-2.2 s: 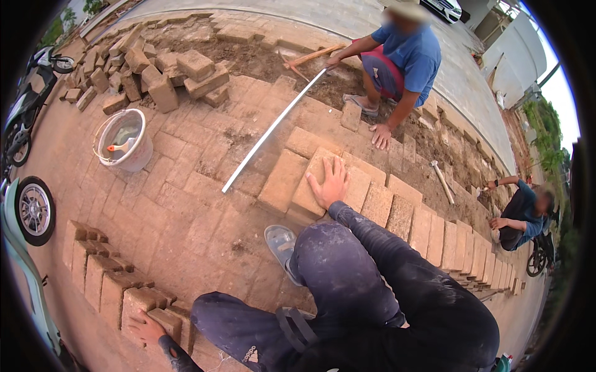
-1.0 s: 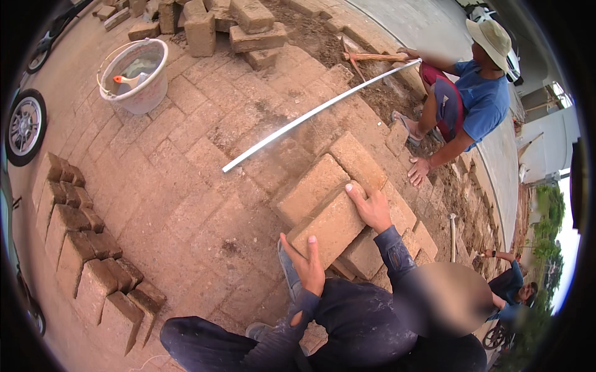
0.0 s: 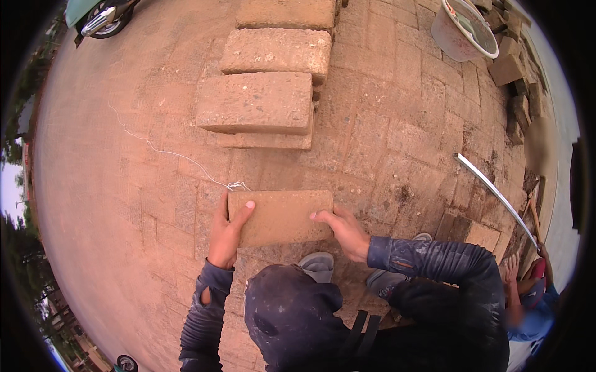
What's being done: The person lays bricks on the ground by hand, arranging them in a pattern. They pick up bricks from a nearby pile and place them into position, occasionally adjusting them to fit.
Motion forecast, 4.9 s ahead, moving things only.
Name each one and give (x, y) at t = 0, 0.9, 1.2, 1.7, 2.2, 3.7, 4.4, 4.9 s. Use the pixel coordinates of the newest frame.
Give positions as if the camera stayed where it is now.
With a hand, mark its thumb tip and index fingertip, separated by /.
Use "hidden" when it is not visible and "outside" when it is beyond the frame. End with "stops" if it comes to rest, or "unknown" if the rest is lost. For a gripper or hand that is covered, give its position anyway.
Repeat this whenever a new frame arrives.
tan paving brick: (279, 218) (299, 187) stops
tan paving brick: (454, 303) (454, 303) (454, 303) (454, 303) (454, 299) (267, 198) (252, 159) (254, 159)
left hand: (252, 202)/(234, 189) (218, 160)/(214, 162) (246, 172)/(227, 165) (409, 238)/(416, 226) (440, 292)/(439, 260) (217, 193)/(224, 176) (202, 171)/(212, 157) (186, 168)/(181, 157)
right hand: (314, 214)/(314, 209) (468, 221)/(472, 214) (494, 253)/(499, 256) (490, 267)/(488, 264) (479, 292)/(468, 295) (297, 204)/(313, 192) (281, 178)/(303, 168) (349, 199)/(364, 188)

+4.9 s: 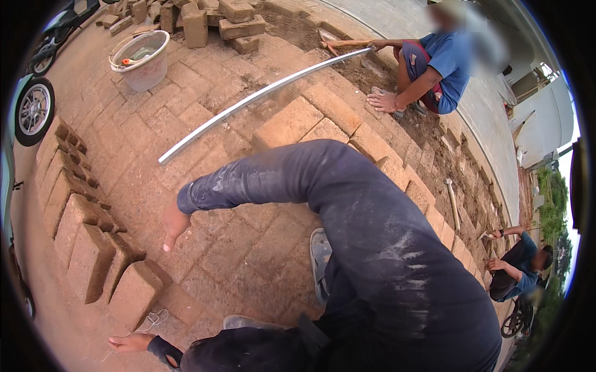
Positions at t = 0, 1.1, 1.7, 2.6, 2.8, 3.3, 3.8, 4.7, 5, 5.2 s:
tan paving brick: (287, 126) (281, 129) (228, 174) (115, 299) stops
tan paving brick: (324, 133) (324, 133) (324, 133) (324, 133) (324, 133) (324, 133) (307, 147) (301, 152) (261, 182) (215, 252)
tan paving brick: (332, 109) (332, 109) (332, 109) (332, 109) (318, 108) (319, 109) (322, 103) (319, 102) (320, 109) (322, 109)
left hand: (111, 339)/(108, 338) (270, 135)/(262, 156) (207, 184)/(203, 201) (84, 314)/(73, 320) (98, 251)/(78, 245) (328, 170)/(296, 140) (315, 165)/(291, 132) (302, 177)/(290, 133) (271, 204)/(248, 159) (237, 266)/(194, 236)
right hand: (166, 250)/(181, 229) (258, 122)/(271, 118) (228, 143)/(243, 143) (266, 108)/(279, 83) (309, 119)/(323, 88) (313, 108)/(322, 83) (311, 100)/(317, 84) (311, 101)/(319, 86) (310, 106)/(318, 88) (309, 111)/(320, 85)

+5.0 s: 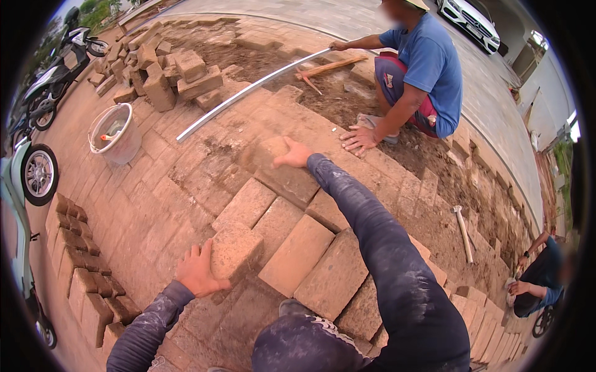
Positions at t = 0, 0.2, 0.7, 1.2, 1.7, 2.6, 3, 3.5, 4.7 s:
tan paving brick: (233, 253) (199, 314) outside (179, 348) (179, 348) (179, 348) (179, 348) (179, 348) hidden
tan paving brick: (284, 169) (285, 170) (267, 180) (136, 308) (153, 371) (177, 366) (166, 368) (157, 367) (157, 367)
speckled paving brick: (244, 205) (244, 205) (244, 205) (244, 205) (244, 205) (244, 205) (244, 205) (244, 205) (235, 214)
left hand: (229, 286)/(207, 241) (203, 336)/(173, 305) outside outside outside outside/(160, 371) outside outside (230, 235)/(213, 230)
right hand: (275, 166)/(289, 137) (275, 171)/(289, 135) (273, 170)/(264, 130) (169, 288)/(133, 245) outside/(145, 360) (177, 338)/(179, 341) (164, 343)/(179, 337) (179, 244)/(197, 237) (219, 189)/(231, 176)

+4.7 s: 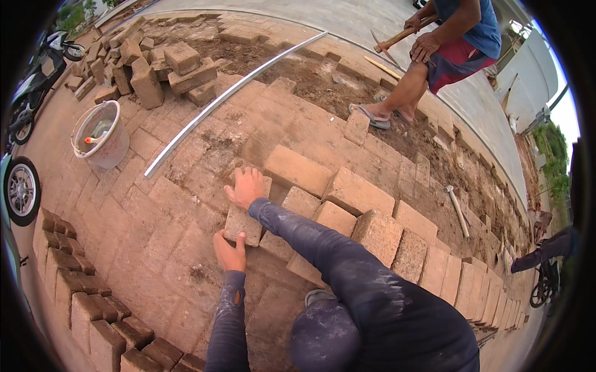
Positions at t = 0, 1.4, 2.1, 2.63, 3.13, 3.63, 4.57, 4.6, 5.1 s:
speckled paving brick: (247, 212) (221, 261) (221, 261) (221, 261) (223, 258) (237, 336) outside outside outside
tan paving brick: (298, 170) (202, 216) (211, 271) outside outside stops
left hand: (242, 235)/(222, 232) (154, 287)/(168, 285) (226, 284)/(201, 241) outside/(168, 364) outside outside outside outside outside
right hand: (225, 187)/(237, 172) (215, 235)/(176, 193) (249, 266)/(207, 236) outside/(170, 365) (246, 259)/(206, 227) (272, 333)/(223, 315) outside/(213, 359) outside/(212, 360) (259, 324)/(259, 307)

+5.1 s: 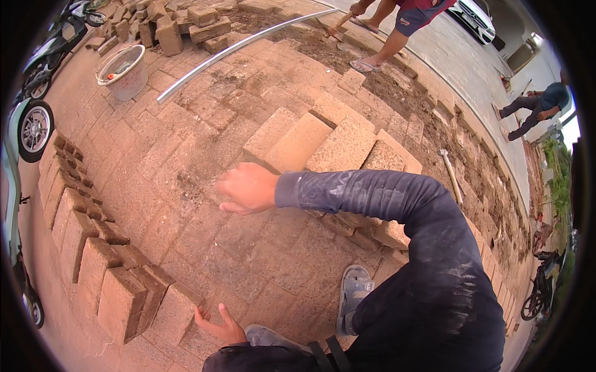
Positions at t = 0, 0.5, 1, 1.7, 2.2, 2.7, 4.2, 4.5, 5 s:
tan paving brick: (343, 149) (328, 164) (272, 250) (206, 329) stops
dark pebbly paving brick: (382, 160) (382, 160) (382, 160) (382, 160) (382, 160) (382, 160) (303, 256) (211, 312) (173, 312)
left hand: (218, 306)/(197, 307) (296, 190)/(280, 190) (248, 264)/(246, 258) (204, 343)/(192, 350) (193, 345)/(191, 350) (235, 282)/(222, 271) (278, 274)/(269, 264) (190, 333)/(187, 321) (163, 333)/(150, 339)
right hand: (228, 209)/(233, 194) (328, 125)/(349, 137) (271, 231)/(304, 218) (208, 318)/(212, 290) (201, 314)/(200, 296) (347, 121)/(357, 117) (315, 230)/(325, 209) (203, 289)/(226, 243) (201, 292)/(196, 267)

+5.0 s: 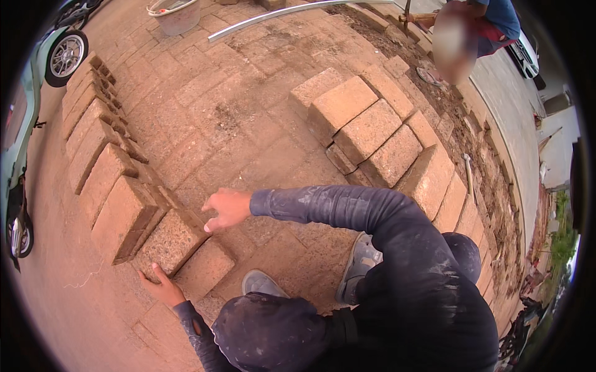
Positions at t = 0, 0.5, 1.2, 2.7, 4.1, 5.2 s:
smooth tan paving brick: (343, 104) (333, 112) (280, 149) (157, 248) (148, 254) (148, 254)
speckled paving brick: (315, 87) (315, 87) (315, 87) (288, 118) (188, 296) (217, 265)
left hand: (154, 264)/(138, 269) (286, 158)/(269, 151) (254, 156)/(244, 169) (139, 250)/(119, 246) (208, 306)/(172, 291) (242, 254)/(224, 239)
right hand: (211, 223)/(211, 197) (348, 91)/(362, 96) (286, 119)/(307, 123) (289, 96)/(310, 91) (226, 287)/(203, 274) (364, 164)/(340, 125)

